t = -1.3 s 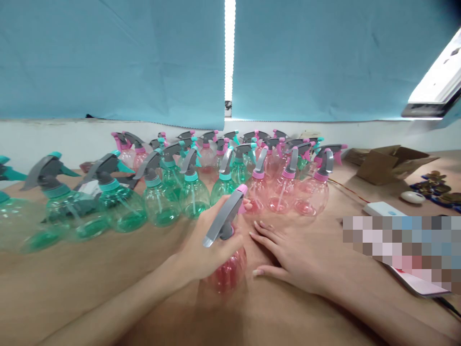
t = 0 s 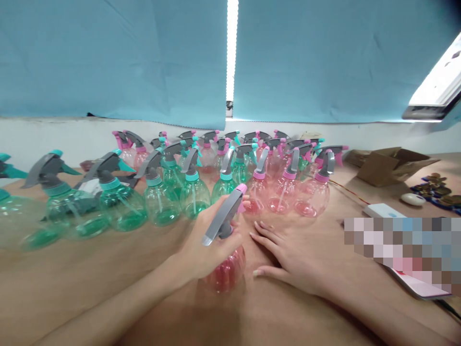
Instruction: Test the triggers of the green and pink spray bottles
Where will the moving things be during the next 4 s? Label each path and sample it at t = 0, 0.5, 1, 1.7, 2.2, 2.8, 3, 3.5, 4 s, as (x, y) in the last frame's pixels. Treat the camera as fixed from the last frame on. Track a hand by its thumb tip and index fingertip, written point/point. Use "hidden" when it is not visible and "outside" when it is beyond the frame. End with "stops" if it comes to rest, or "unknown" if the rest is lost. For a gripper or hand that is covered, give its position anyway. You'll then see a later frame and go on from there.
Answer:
left hand: (234, 233)/(242, 216) (234, 234)/(244, 209) (236, 234)/(248, 206) (236, 231)/(238, 225) (234, 232)/(241, 221) (234, 228)/(240, 200) (235, 226)/(239, 200) (238, 221)/(242, 201) (239, 223)/(242, 202)

